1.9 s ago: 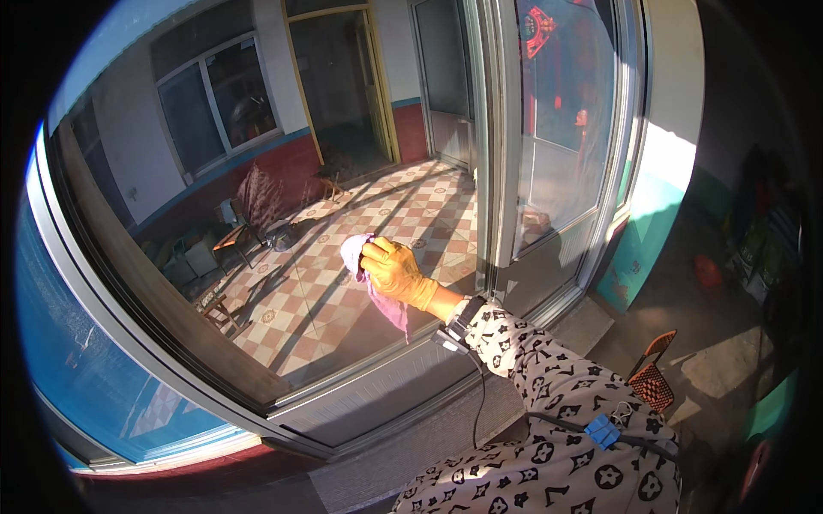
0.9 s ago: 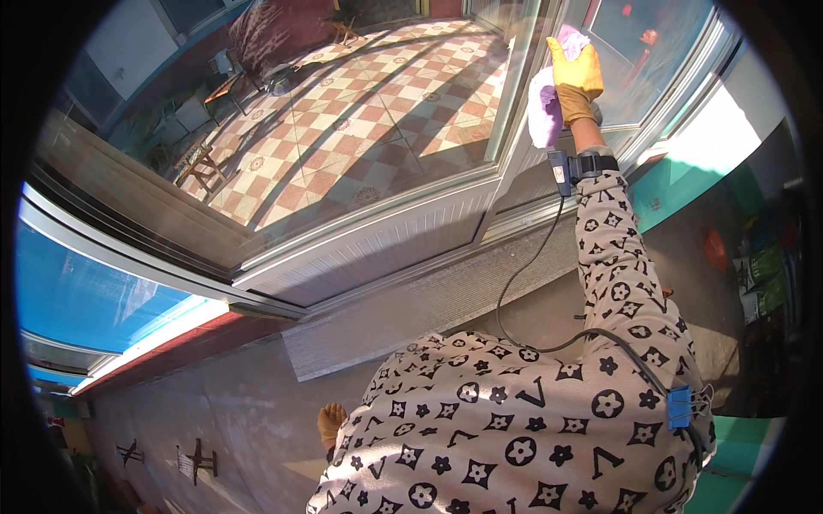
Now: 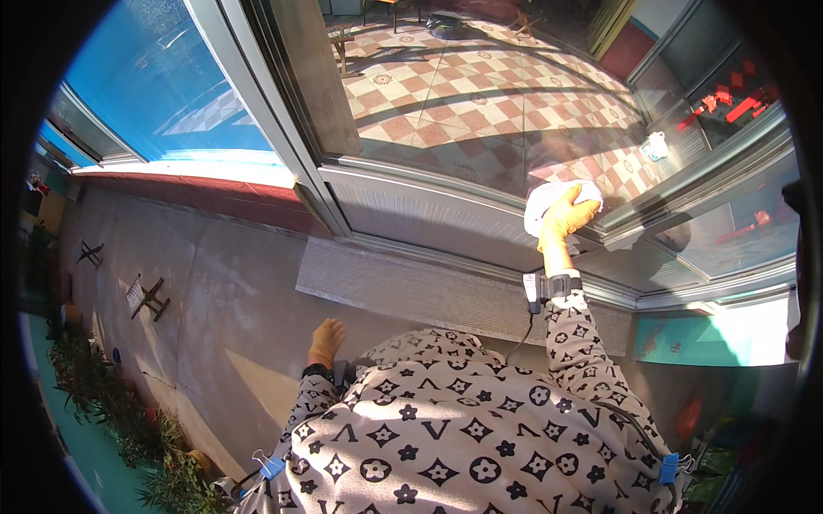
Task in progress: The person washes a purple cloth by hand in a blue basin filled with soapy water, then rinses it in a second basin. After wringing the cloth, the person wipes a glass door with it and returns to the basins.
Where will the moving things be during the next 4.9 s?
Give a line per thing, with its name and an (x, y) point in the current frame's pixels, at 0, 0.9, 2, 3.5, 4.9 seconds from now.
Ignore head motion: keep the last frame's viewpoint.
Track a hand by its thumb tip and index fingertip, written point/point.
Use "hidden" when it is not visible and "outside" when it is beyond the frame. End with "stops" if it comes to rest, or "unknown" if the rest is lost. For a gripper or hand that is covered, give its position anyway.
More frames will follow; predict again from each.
purple cloth: (556, 203) (384, 237) hidden outside (420, 324)
left hand: (326, 315)/(337, 317) (317, 370)/(327, 366) (231, 362)/(235, 356) (246, 367)/(245, 365) (252, 345)/(255, 343)
right hand: (576, 185)/(580, 189) (377, 210)/(374, 203) unknown

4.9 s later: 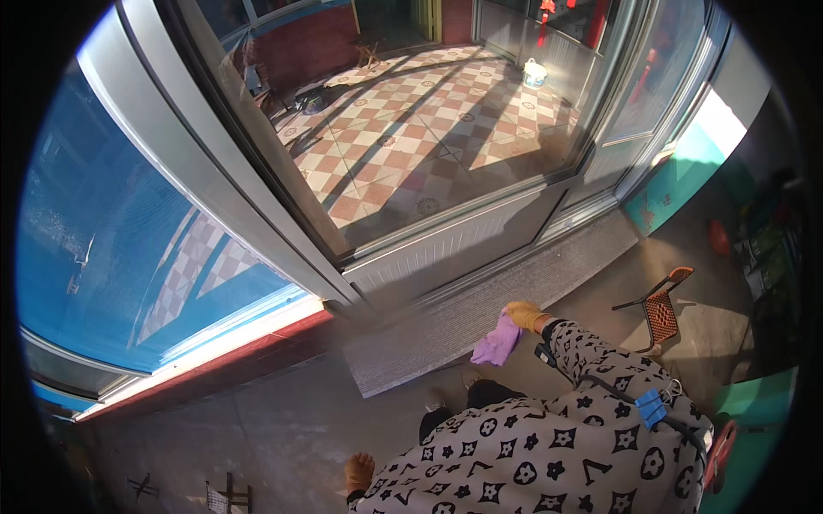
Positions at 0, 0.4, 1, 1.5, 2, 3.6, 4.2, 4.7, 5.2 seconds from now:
purple cloth: (496, 341) (624, 389) (589, 436) (577, 458) (645, 450) (759, 316) (753, 317) (765, 275) (740, 237)
left hand: (372, 466)/(374, 463) (387, 360)/(390, 363) (513, 266)/(513, 275) (611, 245)/(606, 251) (703, 292)/(700, 294) unknown
right hand: (506, 313)/(506, 314) (619, 387)/(617, 388) (604, 438)/(596, 446) (597, 463)/(584, 473) (650, 454)/(639, 461) (763, 311)/(761, 318) (757, 313)/(755, 319) (766, 270)/(765, 277) (744, 241)/(742, 244)

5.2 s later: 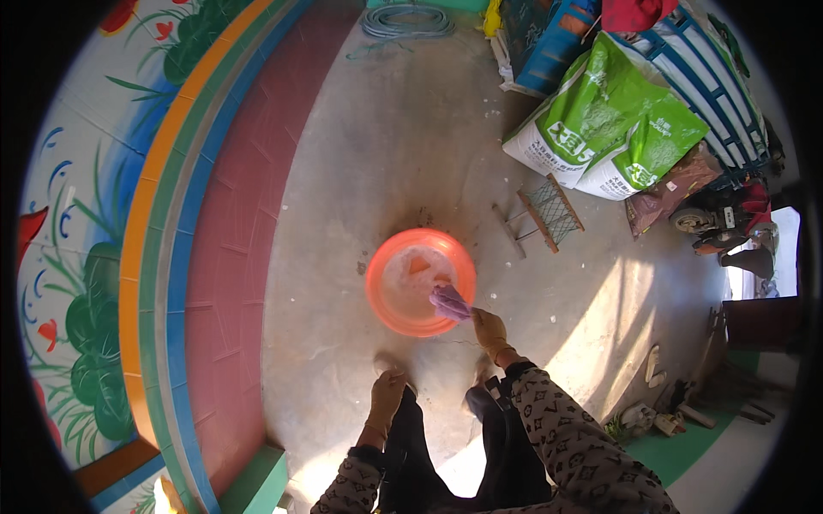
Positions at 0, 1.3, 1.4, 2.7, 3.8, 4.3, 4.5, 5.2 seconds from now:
purple cloth: (450, 302) (426, 287) (423, 292) (453, 256) (479, 281) (475, 271) (473, 267) (469, 254)
left hand: (402, 375)/(401, 373) (414, 324)/(416, 325) (413, 319)/(417, 322) (478, 272)/(475, 264) (501, 277)/(489, 282) (480, 276)/(467, 267) (466, 265)/(454, 256) (456, 249)/(450, 244)
right hand: (472, 312)/(472, 310) (426, 298)/(432, 300) (427, 297)/(430, 298) (446, 256)/(441, 257) (500, 266)/(463, 241) (481, 248)/(472, 233) (480, 249)/(471, 239) (482, 264)/(484, 255)

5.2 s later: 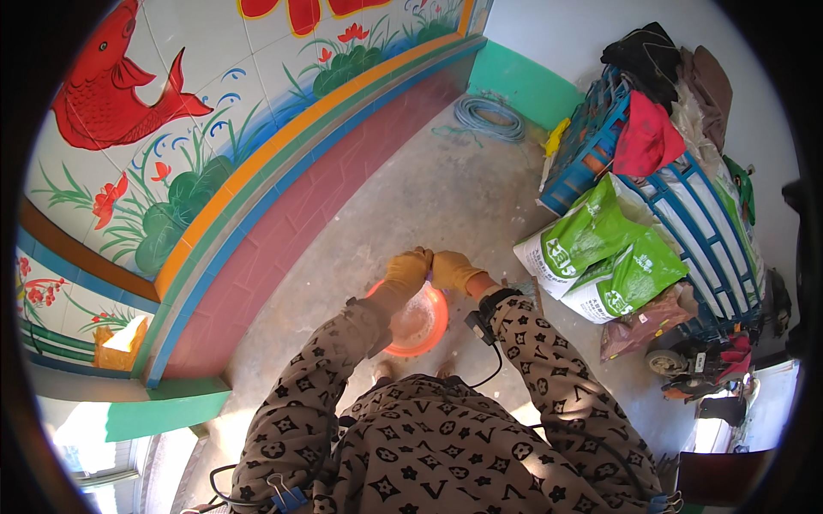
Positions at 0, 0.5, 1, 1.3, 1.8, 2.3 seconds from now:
purple cloth: (430, 271) (424, 271) (419, 270) (421, 271) (408, 267) hidden
left hand: (424, 266)/(422, 262) (419, 278)/(414, 279) (420, 272)/(415, 269) (416, 275)/(416, 273) (411, 273)/(409, 263) (423, 274)/(421, 275)
right hand: (433, 278)/(438, 276) (418, 271)/(405, 246) (426, 267)/(426, 262) (426, 274)/(428, 272) (412, 276)/(413, 270) (423, 261)/(424, 253)

